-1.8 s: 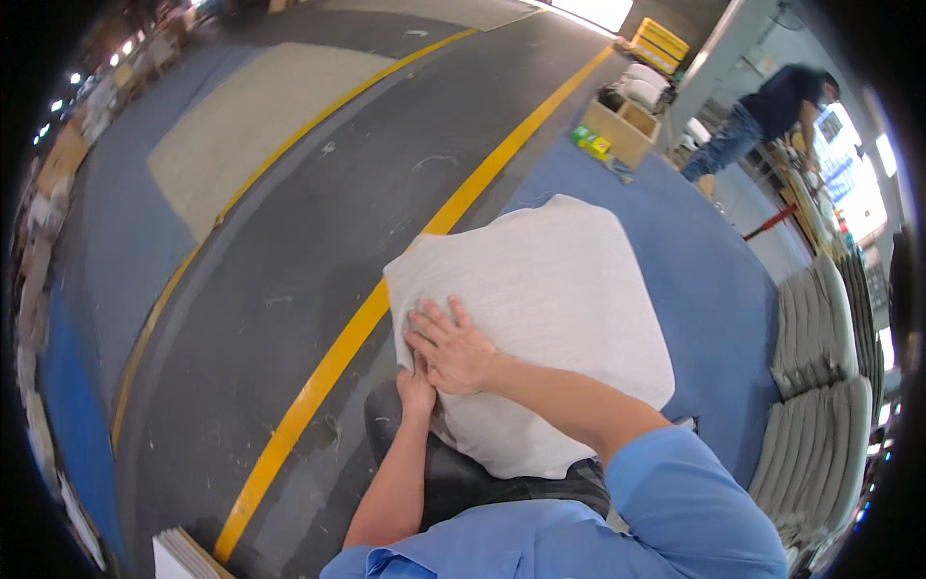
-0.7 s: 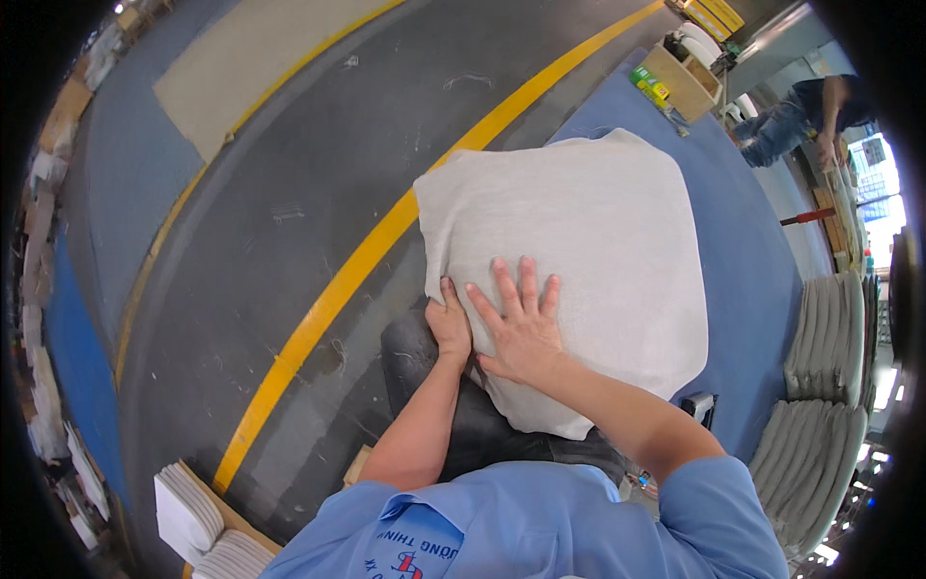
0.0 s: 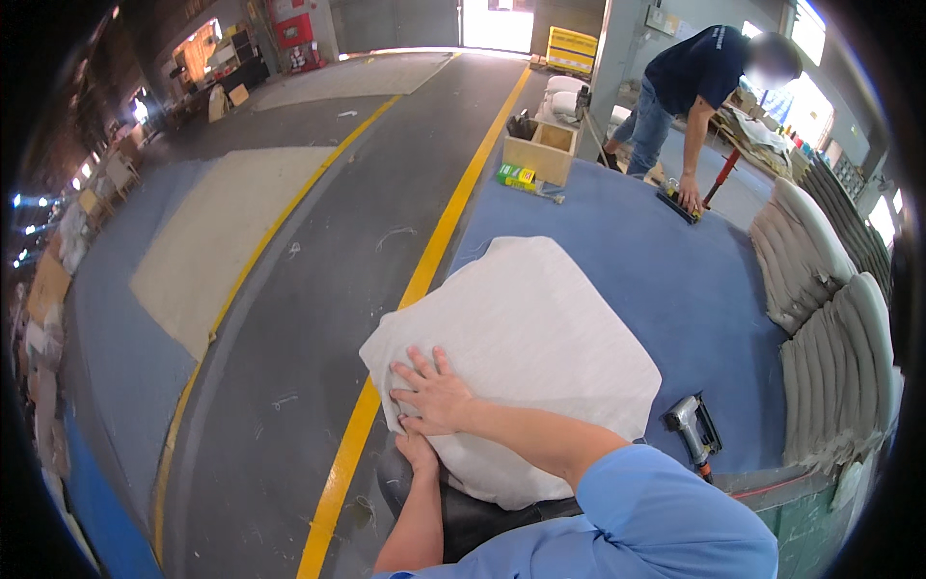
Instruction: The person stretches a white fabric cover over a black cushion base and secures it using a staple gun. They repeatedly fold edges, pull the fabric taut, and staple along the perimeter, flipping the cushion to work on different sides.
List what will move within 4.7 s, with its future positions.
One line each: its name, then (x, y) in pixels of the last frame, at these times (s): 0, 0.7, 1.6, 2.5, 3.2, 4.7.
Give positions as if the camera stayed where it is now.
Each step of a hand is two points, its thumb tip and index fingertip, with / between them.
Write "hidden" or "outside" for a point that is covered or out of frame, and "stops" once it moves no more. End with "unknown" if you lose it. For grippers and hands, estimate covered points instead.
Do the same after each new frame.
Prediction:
black cushion base with white fabric cover: (514, 369) (503, 373) (594, 287) (529, 354) (528, 355) (514, 360)
silver pneumatic staple gun: (692, 427) (692, 427) (692, 427) (692, 427) (692, 427) (669, 474)
left hand: (399, 410)/(412, 405) (396, 399)/(415, 397) (615, 401)/(611, 385) (591, 442)/(582, 442) (564, 461)/(548, 452) (571, 440)/(559, 442)
right hand: (406, 420)/(393, 387) (584, 309)/(602, 318) (637, 290)/(603, 273) (584, 450)/(585, 431) (570, 451)/(574, 435) (653, 485)/(658, 454)

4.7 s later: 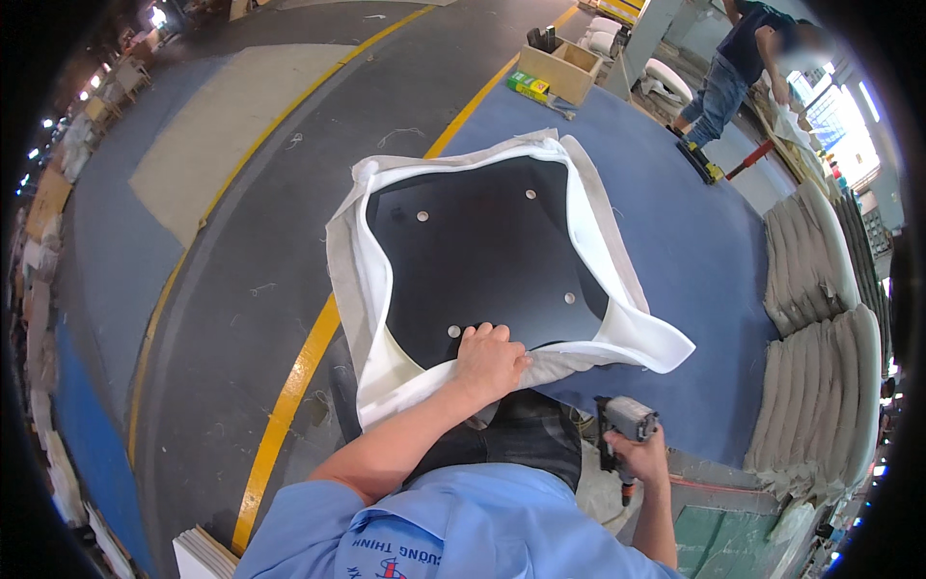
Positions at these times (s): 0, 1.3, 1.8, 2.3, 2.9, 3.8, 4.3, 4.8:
black cushion base with white fabric cover: (485, 261) (483, 267) (487, 267) (487, 262) (487, 262) (493, 248) (493, 193) (569, 236)
silver pneumatic staple gun: (625, 430) (565, 389) (560, 385) (678, 399) (670, 405) stops
left hand: (528, 360)/(515, 360) (534, 359)/(525, 362) (532, 355)/(519, 358) (398, 303)/(402, 286) (325, 302)/(327, 302) (383, 278)/(384, 294) (434, 48)/(432, 34) (498, 149)/(516, 86)
right hand: (606, 437)/(619, 405) (539, 401)/(551, 365) (537, 400)/(552, 361) (666, 407)/(690, 371) (684, 335)/(685, 320) (607, 262)/(616, 254) (466, 334)/(462, 332) (721, 89)/(668, 86)

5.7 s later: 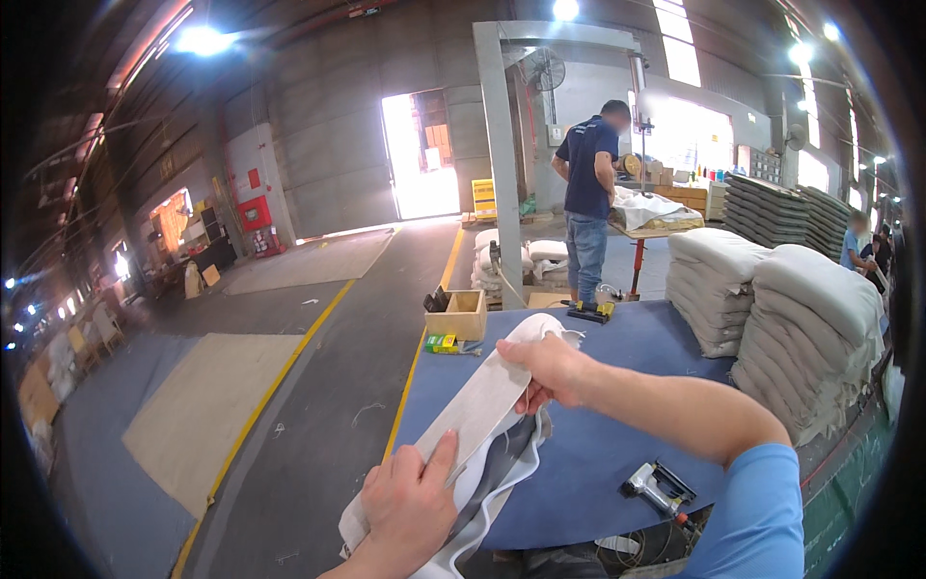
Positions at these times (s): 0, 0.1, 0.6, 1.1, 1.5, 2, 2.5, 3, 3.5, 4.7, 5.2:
black cushion base with white fabric cover: (466, 449) (466, 448) (491, 453) (527, 436) (531, 426) (538, 377) (509, 390) (476, 377) (468, 374) (451, 381) (449, 382)
left hand: (445, 480)/(452, 440) (448, 484)/(442, 442) (429, 517)/(435, 439) (464, 525)/(488, 450) (541, 309)/(535, 318) (560, 293)/(560, 291) (551, 372)/(559, 313) (493, 308)/(518, 320) (473, 314)/(491, 309) (450, 326)/(477, 325) (457, 359)/(445, 313)
right hand: (498, 342)/(498, 375) (499, 350)/(499, 384) (505, 363)/(506, 403) (525, 365)/(529, 415) (537, 361)/(530, 409) (518, 412)/(507, 373) (460, 452)/(454, 409) (443, 445)/(431, 406) (436, 443)/(421, 405) (424, 455)/(405, 416) (427, 467)/(405, 427)

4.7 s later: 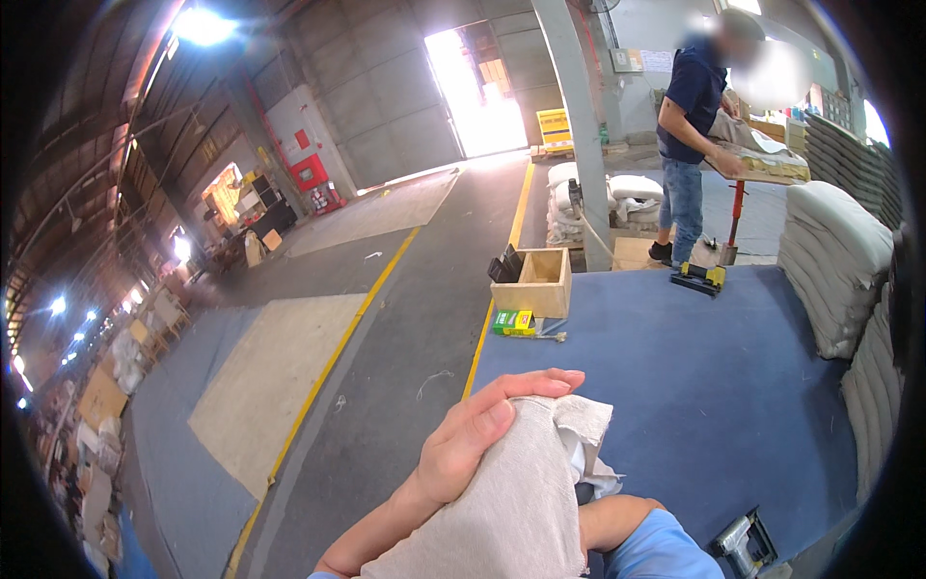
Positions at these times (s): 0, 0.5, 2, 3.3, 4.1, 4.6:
black cushion base with white fabric cover: (506, 507) (504, 509) outside outside outside outside
silver pneumatic staple gun: (744, 547) (744, 547) (744, 547) (744, 547) (741, 532) (649, 578)
left hand: (512, 408)/(566, 387) (518, 501)/(505, 365) (421, 575)/(390, 489) outside/(391, 496) (395, 545)/(372, 457) (408, 550)/(378, 453)
right hand: (461, 572)/(435, 522) outside/(433, 539) (534, 511)/(529, 528) outside (735, 546)/(743, 528) outside/(628, 540)

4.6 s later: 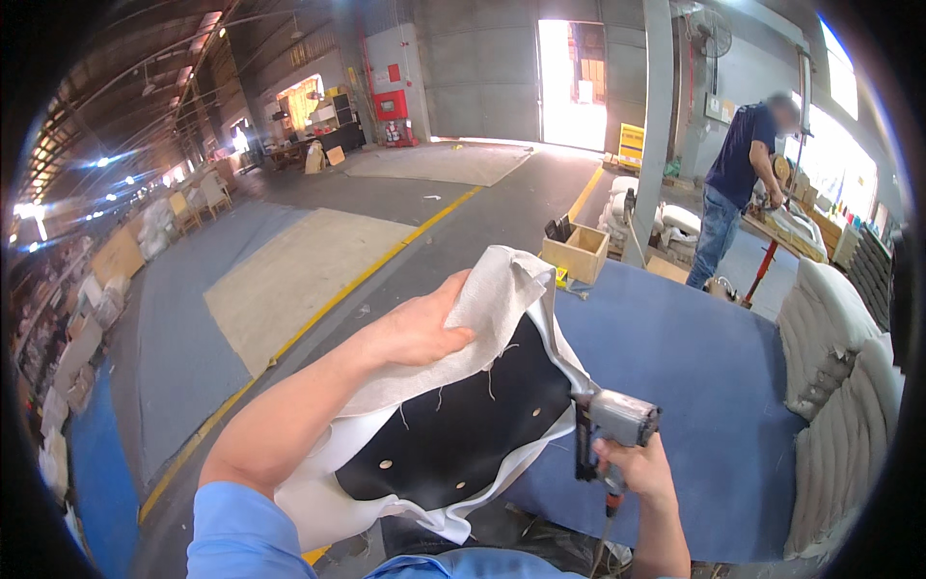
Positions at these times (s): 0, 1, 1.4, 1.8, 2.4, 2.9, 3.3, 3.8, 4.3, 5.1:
black cushion base with white fabric cover: (441, 405) (431, 416) (429, 416) (463, 428) (487, 450) (482, 465) (430, 451) (406, 408) (487, 330) (578, 423)
silver pneumatic staple gun: (615, 427) (519, 384) (554, 412) (659, 468) (652, 483) (647, 494) stops
left hand: (468, 337)/(469, 272) (464, 350)/(471, 276) (457, 360)/(458, 281) (460, 431)/(443, 337) (478, 470)/(460, 377) (459, 476)/(441, 390) (341, 455)/(337, 398) (272, 414)/(270, 363) (398, 497)/(360, 446) (500, 396)/(558, 316)
right hand: (593, 446)/(600, 413) (499, 402)/(509, 338) (534, 433)/(549, 368) (649, 470)/(652, 436) (564, 400)/(567, 345) (491, 385)/(486, 356) (626, 361)/(627, 336) (529, 394)/(507, 387) (566, 173)/(538, 173) (685, 375)/(618, 347)

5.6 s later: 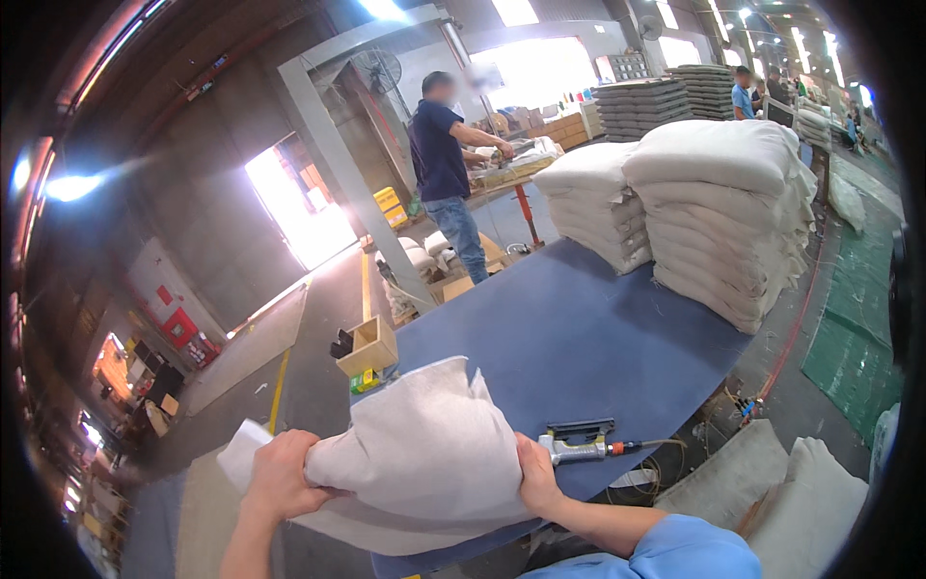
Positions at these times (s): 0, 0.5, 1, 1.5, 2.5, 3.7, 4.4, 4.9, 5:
black cushion base with white fabric cover: (412, 463) (369, 486) (353, 487) (344, 497) (352, 491) (377, 484) (414, 467) (433, 452) (436, 449)
left hand: (348, 494)/(319, 450) (363, 502)/(328, 476) (322, 467)/(316, 467) (305, 466)/(302, 481) (345, 537)/(287, 474) (363, 543)/(326, 486) (334, 456)/(355, 446) (457, 431)/(441, 405) (456, 428)/(443, 405)
right hand: (520, 442)/(494, 446) (456, 386)/(429, 412) (431, 378)/(419, 354) (323, 438)/(302, 420) (330, 441)/(332, 434) (366, 444)/(352, 443) (395, 458)/(403, 442) (434, 479)/(426, 469) (434, 485)/(424, 474)

